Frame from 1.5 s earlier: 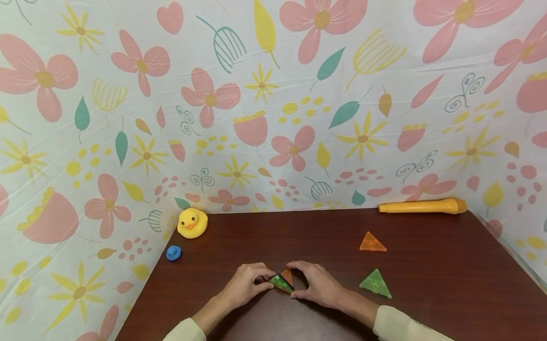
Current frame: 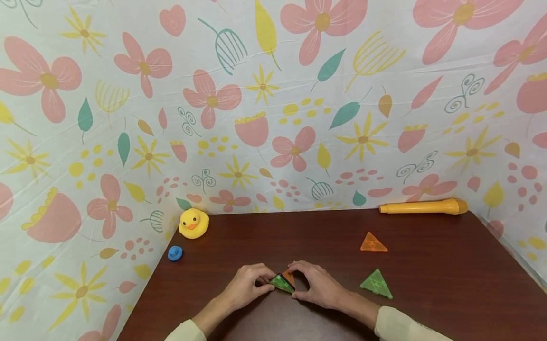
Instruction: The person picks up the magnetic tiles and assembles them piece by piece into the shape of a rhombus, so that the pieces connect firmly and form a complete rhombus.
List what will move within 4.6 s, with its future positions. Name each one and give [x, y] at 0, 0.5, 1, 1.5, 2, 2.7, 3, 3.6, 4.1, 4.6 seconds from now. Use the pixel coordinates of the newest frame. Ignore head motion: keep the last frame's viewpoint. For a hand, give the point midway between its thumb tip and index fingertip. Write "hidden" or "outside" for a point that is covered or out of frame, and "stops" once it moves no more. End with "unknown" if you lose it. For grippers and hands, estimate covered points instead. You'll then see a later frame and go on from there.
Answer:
orange triangular magnetic tile: [289, 278] [288, 288] [287, 290] [288, 293] [288, 293] [291, 282] stops

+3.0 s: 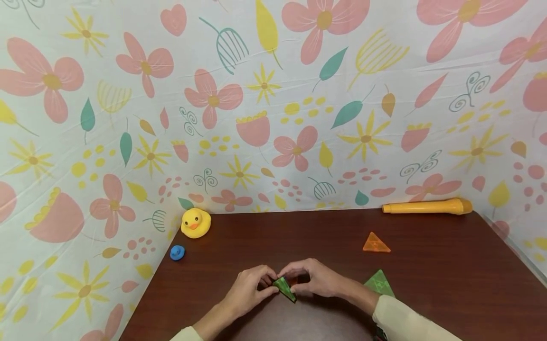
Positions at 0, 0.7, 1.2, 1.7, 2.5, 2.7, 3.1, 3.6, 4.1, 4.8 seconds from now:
green triangular magnetic tile: [284, 288] [281, 285] [280, 285] [280, 286] [275, 287] [272, 285] [268, 281] [268, 271] [273, 261] [282, 262]
left hand: [287, 286] [293, 288] [292, 289] [291, 290] [285, 289] [283, 287] [278, 280] [277, 273] [283, 263] [294, 267]

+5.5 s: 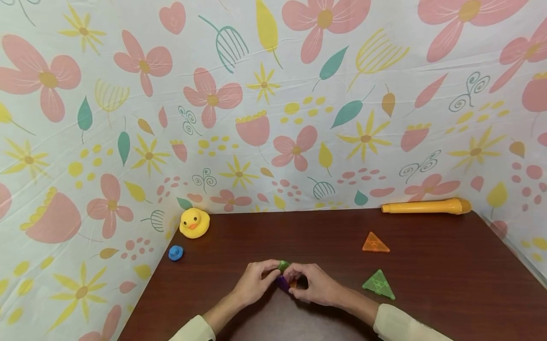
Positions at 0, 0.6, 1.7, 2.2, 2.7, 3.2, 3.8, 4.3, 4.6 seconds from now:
left hand: [293, 269] [291, 273] [295, 275] [291, 280] [291, 280] [291, 275] [291, 237] [334, 254] [359, 274]
right hand: [295, 286] [296, 285] [297, 276] [299, 280] [299, 280] [309, 268] [361, 244] [390, 235] [387, 236]

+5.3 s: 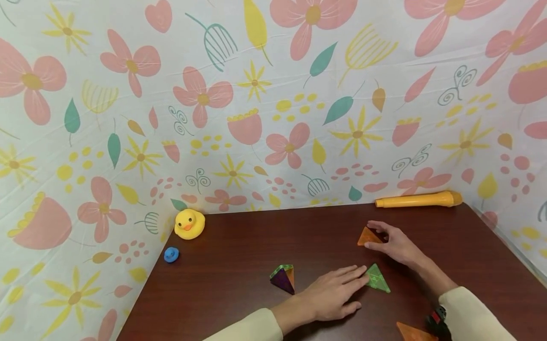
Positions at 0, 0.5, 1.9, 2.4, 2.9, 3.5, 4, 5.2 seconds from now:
green triangular magnetic tile: [376, 278] [377, 279] [369, 280] [368, 281] stops
orange triangular magnetic tile: [369, 238] [369, 238] [367, 240] [368, 240] [366, 242] [360, 253] [360, 260] [360, 263]
right hand: [375, 233] [373, 234] [373, 238] [377, 235] [377, 239] [371, 250] [372, 259] [366, 264]

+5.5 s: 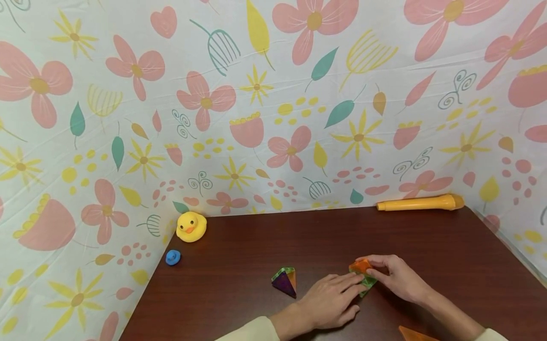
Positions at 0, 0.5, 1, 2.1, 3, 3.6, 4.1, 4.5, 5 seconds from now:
orange triangular magnetic tile: [415, 335] [415, 335] [415, 335] [415, 335] [415, 335] [413, 330] [403, 321] [398, 318] [391, 313]
right hand: [369, 266] [371, 267] [374, 264] [411, 282] [415, 328] [410, 325] [402, 317] [400, 313] [397, 307]

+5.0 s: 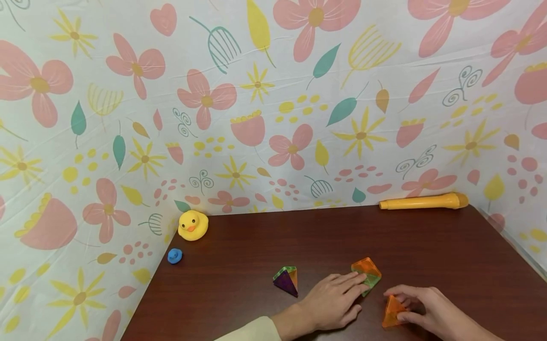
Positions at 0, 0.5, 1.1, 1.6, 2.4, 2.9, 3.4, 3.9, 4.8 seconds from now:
orange triangular magnetic tile: [393, 313] [385, 306] [378, 289] [372, 286] stops
right hand: [400, 307] [396, 306] [389, 286] [383, 284] [380, 278] stops

